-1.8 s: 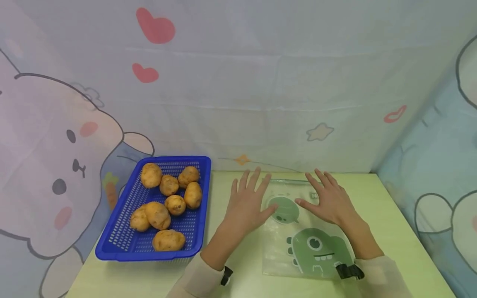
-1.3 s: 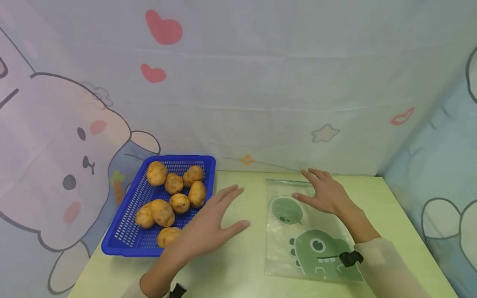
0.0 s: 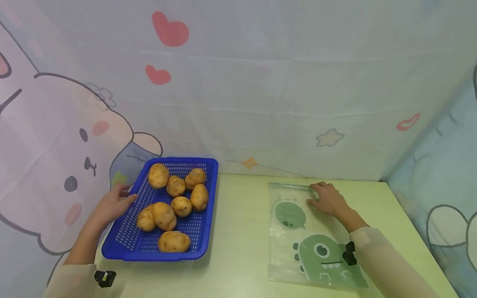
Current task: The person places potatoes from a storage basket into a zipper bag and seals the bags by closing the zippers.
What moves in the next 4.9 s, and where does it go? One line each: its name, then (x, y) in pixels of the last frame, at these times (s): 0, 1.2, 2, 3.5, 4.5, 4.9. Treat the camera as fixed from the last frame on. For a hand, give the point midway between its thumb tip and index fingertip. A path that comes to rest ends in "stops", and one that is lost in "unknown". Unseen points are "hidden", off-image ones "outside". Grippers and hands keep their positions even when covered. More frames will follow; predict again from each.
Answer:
clear zipper bag with green dinosaur: (312, 234) (291, 226) (249, 222) (249, 224) (248, 219) (245, 210)
large oval potato: (164, 216) (163, 214) (161, 213) (147, 205) stops
yellow potato with dark spots: (181, 206) (180, 205) (180, 204) (173, 199) stops
left hand: (138, 187) (136, 194) (136, 194) (209, 197) (214, 197) (206, 193)
right hand: (303, 190) (285, 181) (228, 184) (222, 189) (220, 192) (234, 182)

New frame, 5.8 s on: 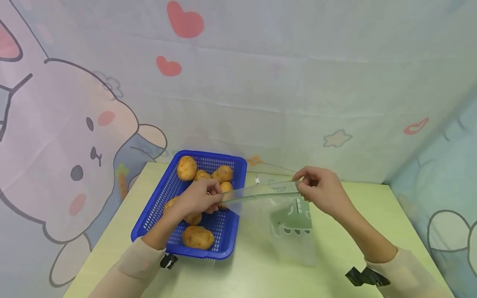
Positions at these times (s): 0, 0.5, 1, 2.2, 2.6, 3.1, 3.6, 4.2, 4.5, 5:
large oval potato: (193, 218) (193, 218) (193, 218) (193, 218) (193, 218) (195, 204) (234, 188) (247, 196) (251, 207) hidden
left hand: (222, 195) (225, 194) (224, 195) (224, 195) (203, 193) (198, 196) (231, 182) (247, 190) (243, 188) (214, 196)
right hand: (292, 182) (281, 185) (273, 195) (279, 188) (279, 190) (279, 190) (276, 192) stops

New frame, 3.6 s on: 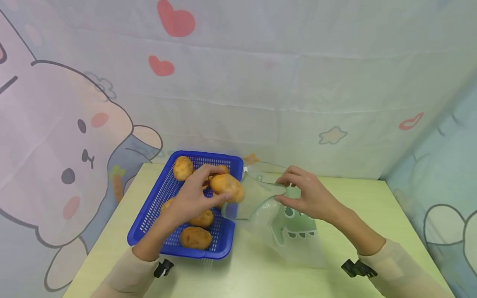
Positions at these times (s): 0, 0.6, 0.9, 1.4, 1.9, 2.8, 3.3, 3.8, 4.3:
large oval potato: (227, 188) (242, 195) (247, 206) hidden hidden hidden hidden hidden hidden
yellow potato with dark spots: (201, 218) (201, 218) (201, 218) (201, 218) (201, 218) (237, 193) (244, 196) (268, 213) (268, 213)
left hand: (227, 181) (243, 189) (239, 188) (211, 196) (205, 208) (237, 187) (245, 191) (235, 196) (208, 216)

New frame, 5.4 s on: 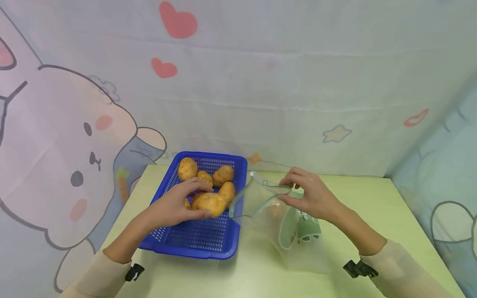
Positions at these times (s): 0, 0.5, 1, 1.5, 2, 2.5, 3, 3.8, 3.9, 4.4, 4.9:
oblong potato: (209, 204) (244, 195) (252, 197) (270, 219) stops
golden potato: (177, 209) (177, 209) (177, 209) (177, 209) (179, 210) (181, 209) (198, 191) (242, 193) (242, 194) (243, 198) (249, 212)
left hand: (214, 202) (246, 192) (253, 194) (234, 191) (192, 193) (189, 201) (203, 187) (245, 189) (245, 191) (246, 192) (241, 182)

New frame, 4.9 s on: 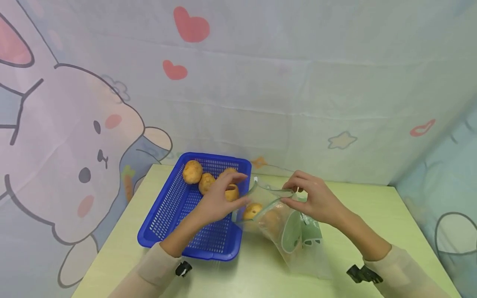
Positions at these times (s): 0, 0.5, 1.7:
left hand: (246, 185) (234, 173) (227, 195)

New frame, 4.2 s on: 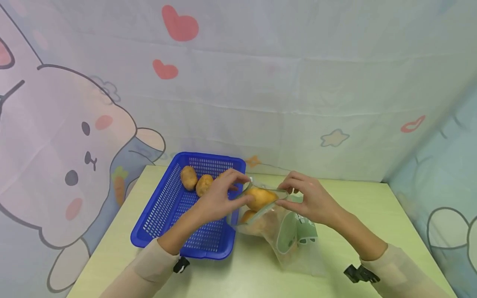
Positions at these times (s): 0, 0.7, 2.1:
clear zipper bag with green dinosaur: (282, 226) (280, 225) (289, 212)
smooth oval potato: (260, 199) (266, 199) (284, 215)
left hand: (249, 188) (236, 205) (258, 170)
right hand: (274, 196) (276, 194) (326, 175)

